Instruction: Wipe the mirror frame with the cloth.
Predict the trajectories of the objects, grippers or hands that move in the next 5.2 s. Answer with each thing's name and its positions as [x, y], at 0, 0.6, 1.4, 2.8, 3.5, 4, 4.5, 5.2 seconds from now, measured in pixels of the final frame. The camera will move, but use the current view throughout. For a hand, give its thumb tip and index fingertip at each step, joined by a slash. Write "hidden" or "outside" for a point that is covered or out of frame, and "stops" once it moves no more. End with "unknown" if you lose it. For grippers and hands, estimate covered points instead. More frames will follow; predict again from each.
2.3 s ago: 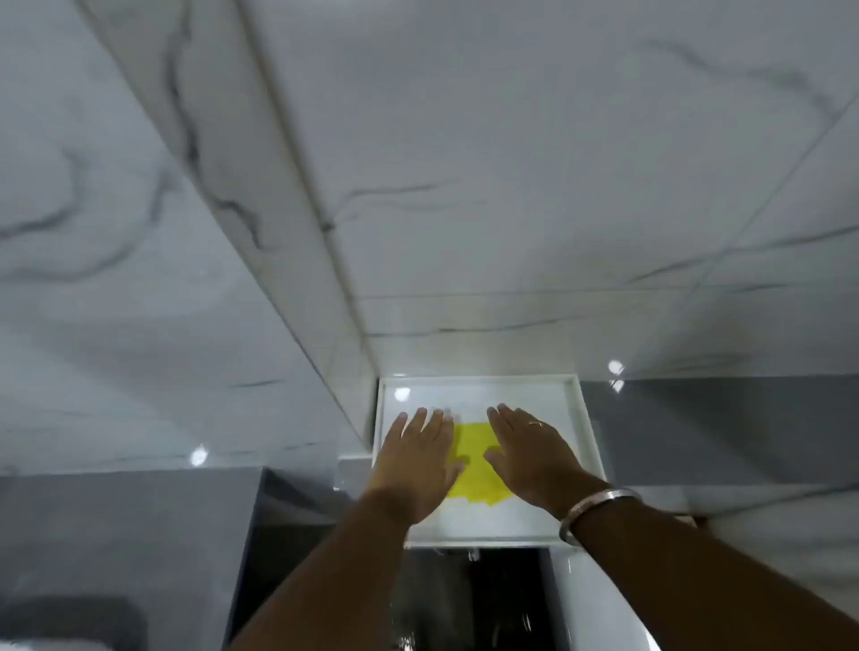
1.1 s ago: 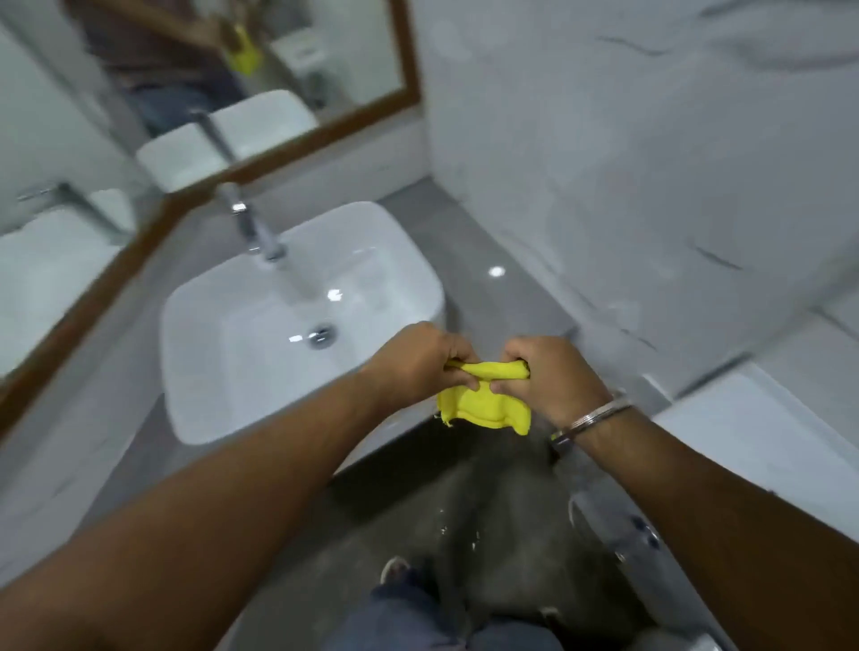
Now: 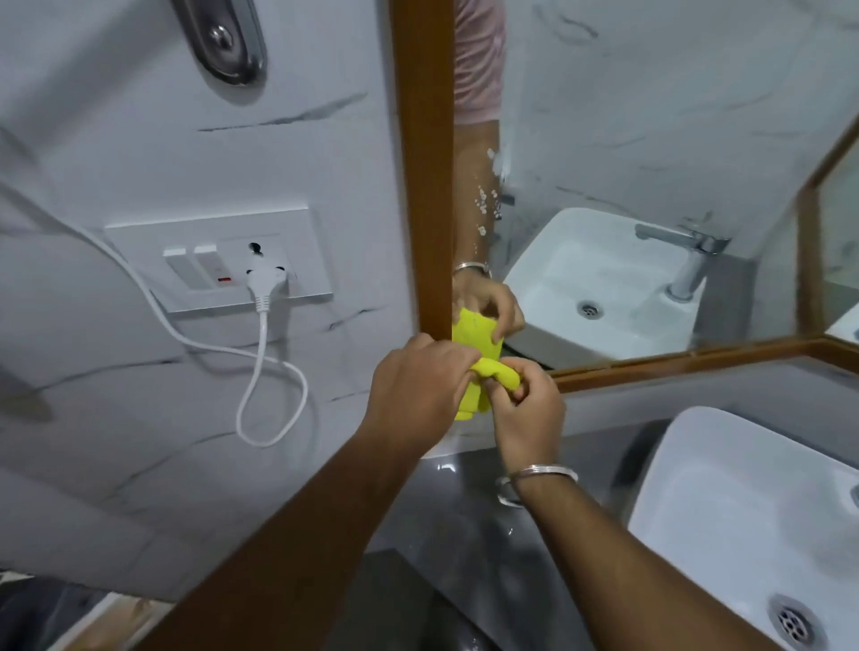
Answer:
yellow cloth: [483, 378] [463, 371] [482, 311] [504, 235] [496, 246] outside outside hidden
left hand: [470, 372]/[468, 366] outside unknown
right hand: [487, 382]/[493, 365] [448, 374]/[477, 359] [413, 338]/[460, 269] [484, 250]/[493, 204] [442, 292]/[477, 220] [448, 46]/outside outside unknown

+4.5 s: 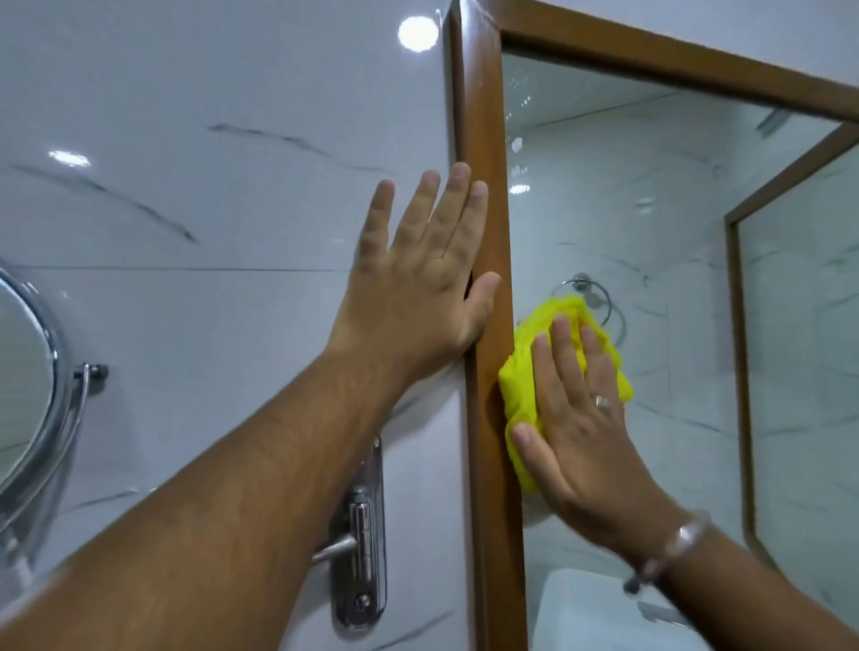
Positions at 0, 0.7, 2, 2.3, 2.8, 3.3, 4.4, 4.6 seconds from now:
yellow cloth: [558, 383] [558, 314] [542, 116] [543, 168] [558, 310] [550, 158] [574, 494] outside
left hand: [488, 273]/[471, 183] [478, 288]/[466, 189] [475, 122]/[463, 28] [474, 120]/[469, 14] [471, 136]/[470, 12] [471, 138]/[469, 17] [505, 384]/[478, 300] [524, 460]/[490, 383]
right hand: [513, 419]/[534, 337] [549, 347]/[518, 277] [531, 159]/[525, 39] [516, 193]/[518, 112] [523, 378]/[511, 277] [530, 213]/[510, 115] [516, 550]/[531, 454] outside/[540, 642]

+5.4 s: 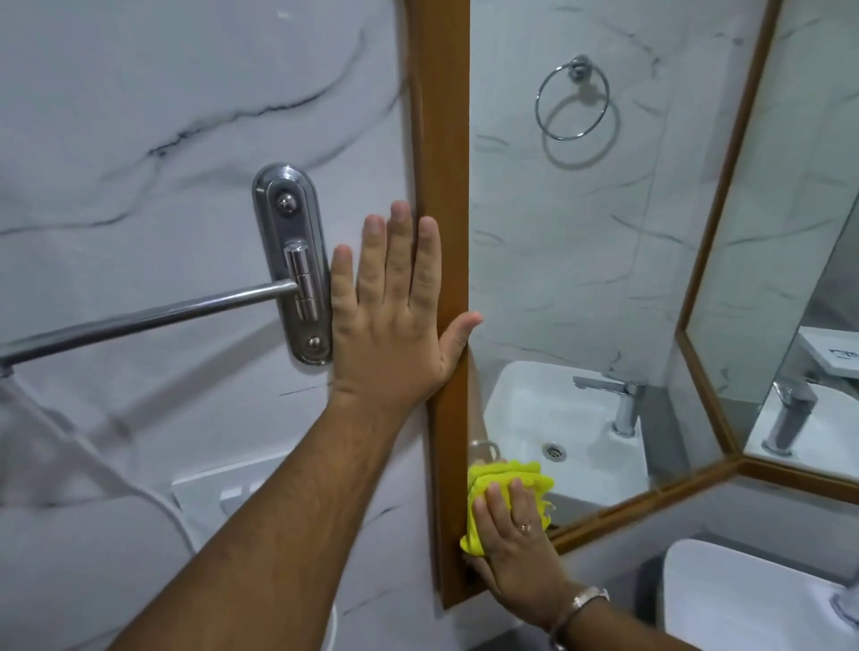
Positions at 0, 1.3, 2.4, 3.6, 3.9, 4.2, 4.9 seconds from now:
yellow cloth: [506, 507] [543, 539] [580, 502] [606, 497] [669, 473] [639, 482] [705, 451]
left hand: [475, 304]/[422, 218] [479, 380]/[417, 292] [546, 380]/[497, 311] [540, 377]/[510, 312] [543, 379]/[514, 315] [543, 381]/[511, 317] [535, 375]/[507, 314]
right hand: [467, 546]/[474, 491] [517, 540]/[565, 521] [629, 476]/[612, 486] [606, 470]/[635, 475] [685, 445]/[697, 460] [643, 458]/[670, 467] [708, 420]/[722, 435]

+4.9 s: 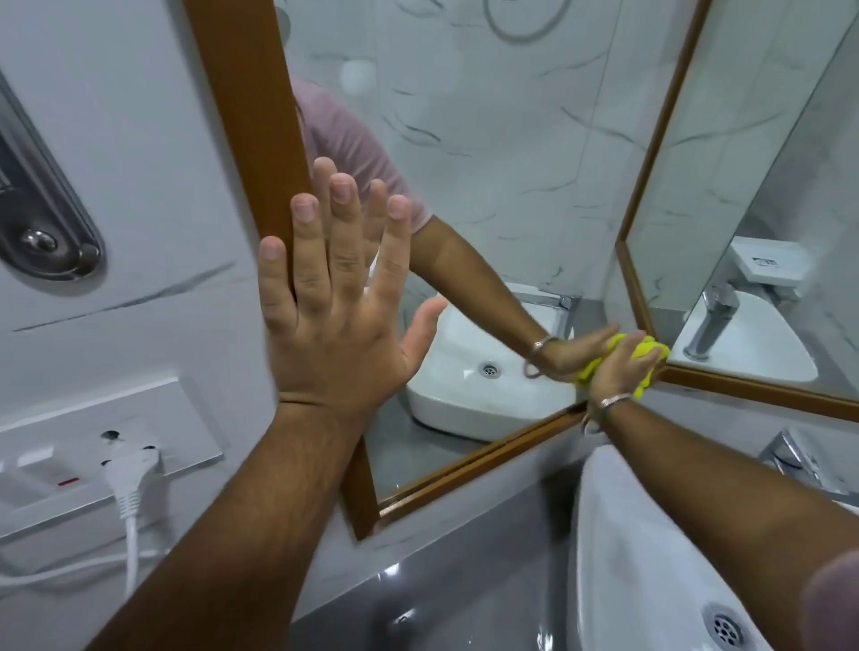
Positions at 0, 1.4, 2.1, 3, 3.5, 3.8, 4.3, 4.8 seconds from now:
yellow cloth: [631, 362] [584, 397] [662, 339] outside outside outside outside hidden
right hand: [637, 331]/[649, 346] [562, 397]/[593, 382] [669, 325]/[651, 320] outside outside outside unknown

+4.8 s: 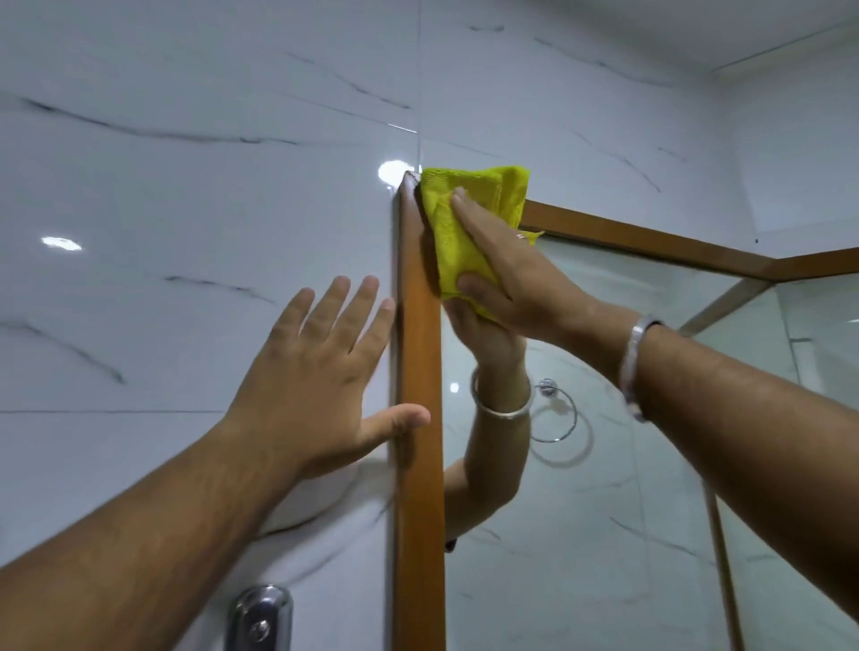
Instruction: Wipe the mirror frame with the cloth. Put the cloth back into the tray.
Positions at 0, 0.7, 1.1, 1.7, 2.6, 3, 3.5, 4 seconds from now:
yellow cloth: [474, 226] outside outside outside hidden hidden hidden hidden
left hand: [432, 396]/[386, 296] [423, 508]/[377, 435] [432, 565]/[378, 496] outside/[404, 614] unknown
right hand: [463, 281]/[460, 207] outside unknown

